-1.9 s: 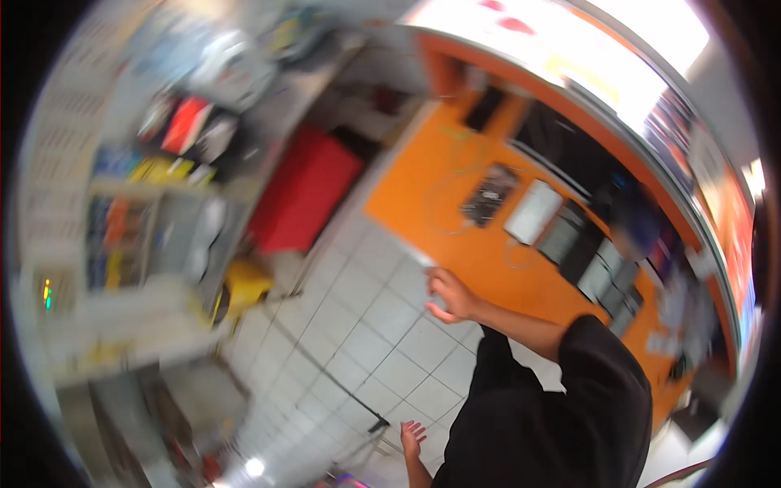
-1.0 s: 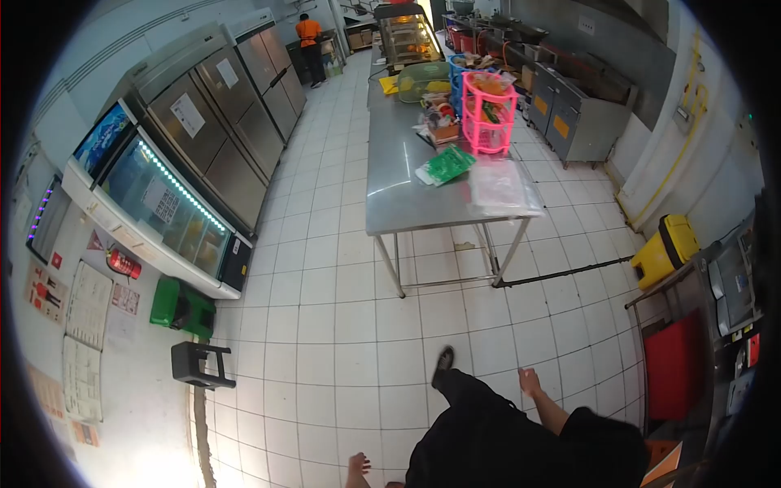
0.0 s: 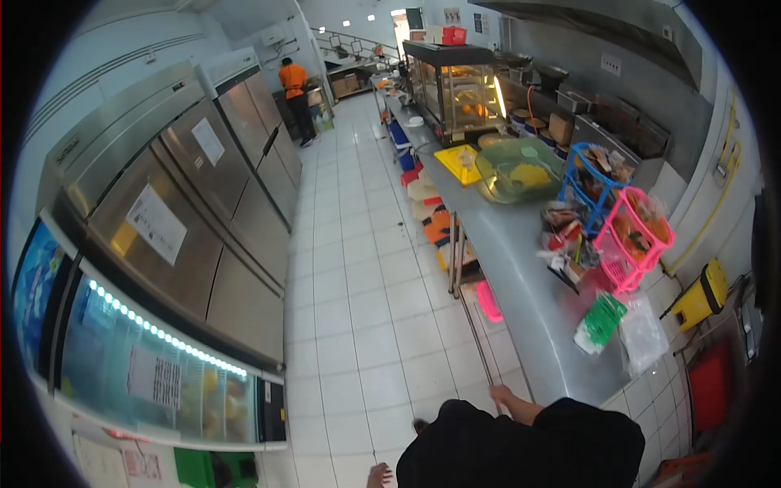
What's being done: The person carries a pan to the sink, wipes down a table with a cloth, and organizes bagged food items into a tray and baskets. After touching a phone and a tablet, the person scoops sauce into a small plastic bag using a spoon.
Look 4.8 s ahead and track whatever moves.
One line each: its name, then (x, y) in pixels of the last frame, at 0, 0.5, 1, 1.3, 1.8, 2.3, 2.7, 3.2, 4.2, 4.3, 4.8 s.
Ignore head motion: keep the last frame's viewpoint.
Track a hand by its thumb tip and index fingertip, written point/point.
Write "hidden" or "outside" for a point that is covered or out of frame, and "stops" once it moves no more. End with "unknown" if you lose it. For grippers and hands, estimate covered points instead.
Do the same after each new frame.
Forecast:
orange cloth: hidden hidden (384, 84) (384, 84) (384, 84) (384, 84) (384, 84) (385, 84) (379, 69) stops
left hand: (385, 460)/(388, 463) (323, 315)/(326, 319) (320, 261)/(323, 266) (320, 192)/(320, 196) (324, 164)/(325, 168) (329, 137)/(328, 137) (344, 103)/(345, 106) (361, 84)/(361, 86) (378, 69)/(380, 70) stops
right hand: (488, 389)/(488, 392) (448, 317)/(451, 323) (358, 193)/(361, 197) (390, 205)/(391, 212) (376, 151)/(379, 155) (356, 105)/(358, 110) (370, 82)/(374, 85) (384, 85)/(387, 86) (378, 71)/(379, 72) stops

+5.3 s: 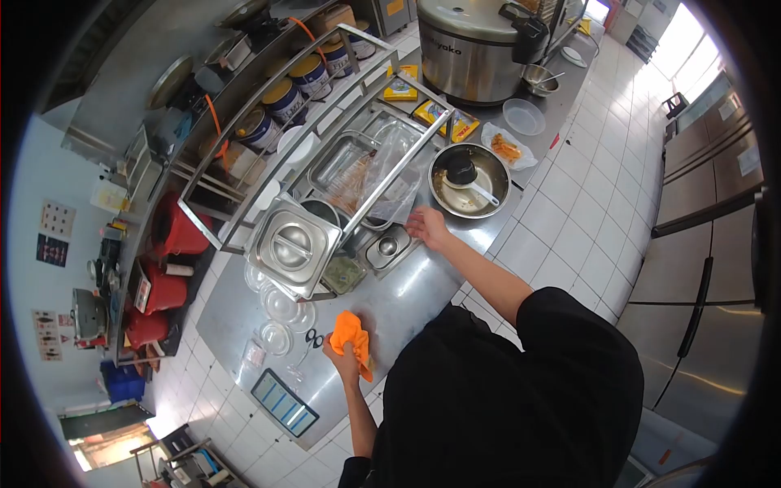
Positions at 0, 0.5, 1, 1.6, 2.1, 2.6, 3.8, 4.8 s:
rectangular steel tray: (354, 177) (354, 177) (353, 177) (365, 199) (432, 229) (449, 265) (416, 273) (416, 273)
clear plastic bag of meat: (378, 179) (378, 179) (378, 182) (399, 207) (459, 247) (486, 284) (431, 251) (445, 227)
plastic-wrapped meat skewers: hidden hidden hidden (370, 204) (431, 232) (449, 269) (418, 279) (429, 264)
round steel bowl with utensils: (470, 181) (470, 181) (470, 179) (485, 177) (490, 155) (482, 160) stops
left hand: (348, 343)/(333, 333) (366, 236)/(367, 231) (373, 220)/(369, 220) (401, 248)/(386, 236) (429, 281)/(416, 268) (459, 316)/(452, 302) (423, 313)/(426, 311) (407, 268)/(397, 261)
right hand: (419, 209)/(417, 210) (506, 208)/(496, 205) (506, 199)/(502, 201) (516, 201)/(516, 201) (524, 188)/(514, 190) (511, 277)/(496, 273) (454, 207)/(458, 212) (483, 215)/(460, 226)

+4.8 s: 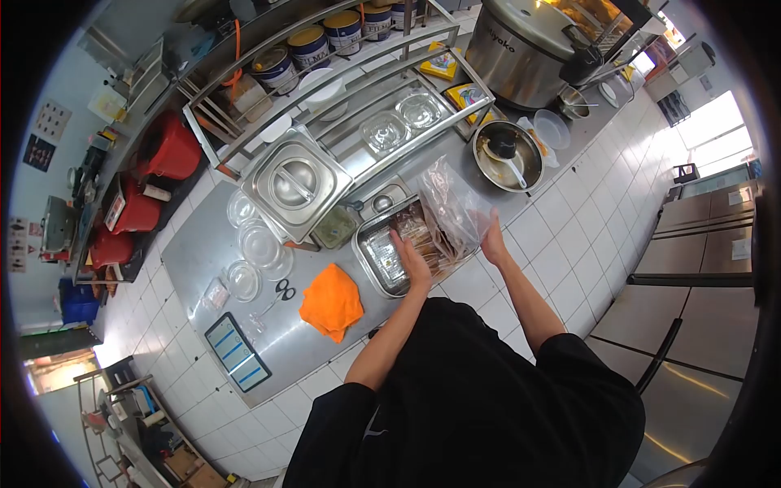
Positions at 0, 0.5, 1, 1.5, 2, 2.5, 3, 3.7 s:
clear plastic bag of meat: (453, 207) (450, 204) (450, 211) (450, 217) (469, 184) (393, 81) (367, 113) (358, 128)
left hand: (405, 238)/(394, 229) (391, 252)/(389, 242) (344, 303)/(329, 291) (340, 308)/(328, 293) (340, 307)/(328, 292) (342, 302)/(328, 293) stops
right hand: (494, 207)/(465, 211) (523, 207)/(503, 203) (457, 195)/(472, 186) (468, 196)/(470, 198) (507, 132)/(505, 133) (408, 30)/(402, 32) (362, 72)/(370, 80) (377, 93)/(371, 91)

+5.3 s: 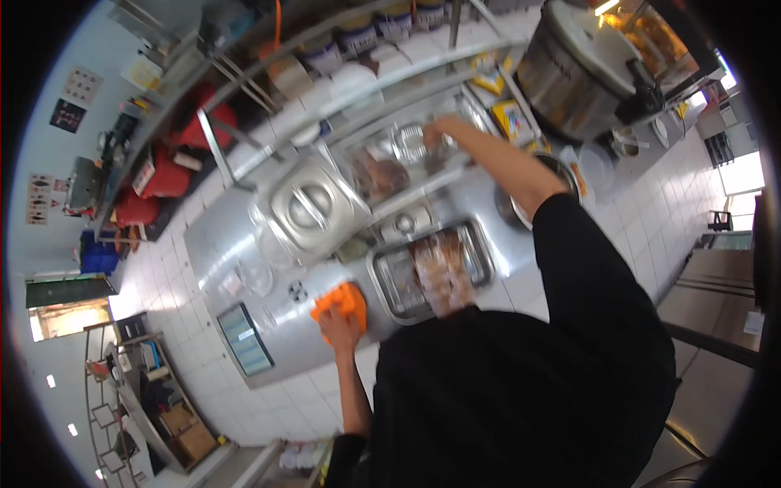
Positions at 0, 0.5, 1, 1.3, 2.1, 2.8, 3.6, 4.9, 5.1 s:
plastic-wrapped meat skewers: (443, 272) (441, 272) (448, 281) (445, 283) (443, 280) (456, 278) (462, 280) (466, 268) (466, 268)
left hand: (349, 314)/(338, 302) (410, 274)/(406, 265) (447, 266)/(452, 244) (455, 277)/(458, 251) (446, 267)/(454, 249) (461, 259)/(471, 245) (471, 253)/(482, 229) (444, 247)/(442, 242) (394, 256)/(432, 257)
right hand: (420, 145)/(423, 141) (475, 274)/(476, 270) (472, 303)/(472, 286) (467, 294)/(469, 279) (466, 279)/(465, 264) (487, 285)/(481, 274) (492, 295)/(486, 278) (471, 300)/(473, 296) (474, 307)/(479, 300)

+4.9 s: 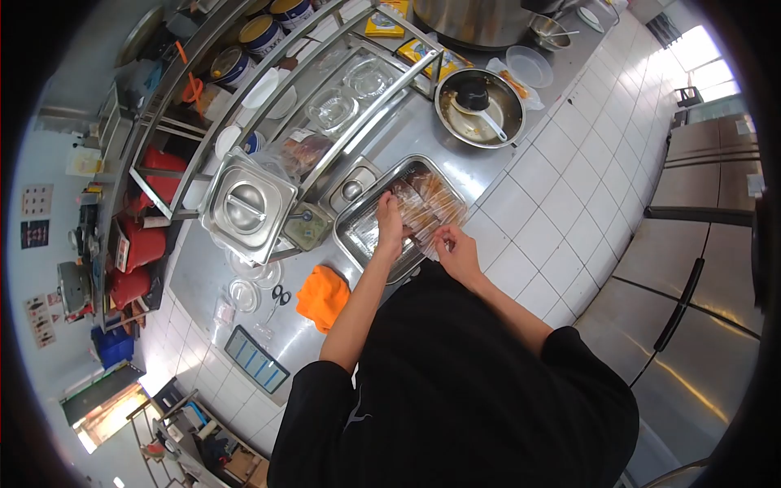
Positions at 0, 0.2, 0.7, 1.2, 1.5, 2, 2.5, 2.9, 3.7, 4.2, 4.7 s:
orange cloth: (322, 296) (322, 296) (320, 299) (320, 319) (320, 321) (324, 308) (329, 274) stops
left hand: (390, 196)/(391, 193) (332, 221)/(373, 209) (335, 306)/(314, 296) (307, 326)/(303, 324) (308, 338)/(299, 330) (304, 324)/(305, 316) (271, 366)/(261, 358) (237, 382)/(237, 377) stops
right hand: (439, 239)/(440, 234) (441, 243)/(445, 235) (338, 288)/(332, 277) (303, 316)/(306, 310) (301, 326)/(300, 316) (300, 321)/(302, 309) (315, 293)/(309, 275) (223, 341)/(229, 331) (227, 339)/(232, 329) (264, 365)/(278, 361) (263, 359)/(275, 357)

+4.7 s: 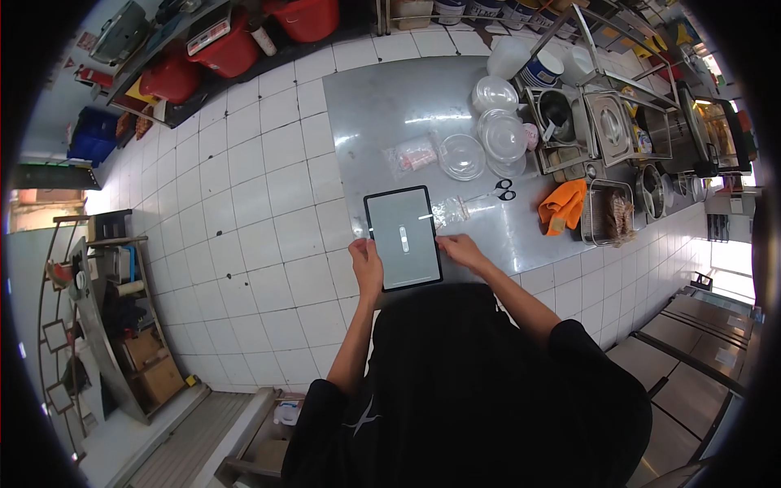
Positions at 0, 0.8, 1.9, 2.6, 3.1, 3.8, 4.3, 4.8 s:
black tablet: (403, 238) (402, 241) (403, 239) (366, 155) (382, 113) (392, 113) stops
square steel pan lid: (610, 124) (610, 124) (610, 124) (610, 124) (610, 124) (618, 126) (662, 194) (620, 226)
left hand: (369, 241)/(363, 239) (376, 256)/(364, 243) (388, 263)/(374, 255) (339, 170)/(336, 163) (394, 123)/(386, 122) (452, 187)/(436, 150) (600, 123)/(596, 116) (590, 131)/(587, 124)
right hand: (438, 235)/(443, 244) (422, 214)/(424, 187) (426, 257)/(433, 268) (412, 178)/(399, 183) (490, 229)/(483, 233) (630, 138)/(630, 137) (650, 197)/(646, 196) (622, 238)/(612, 238)

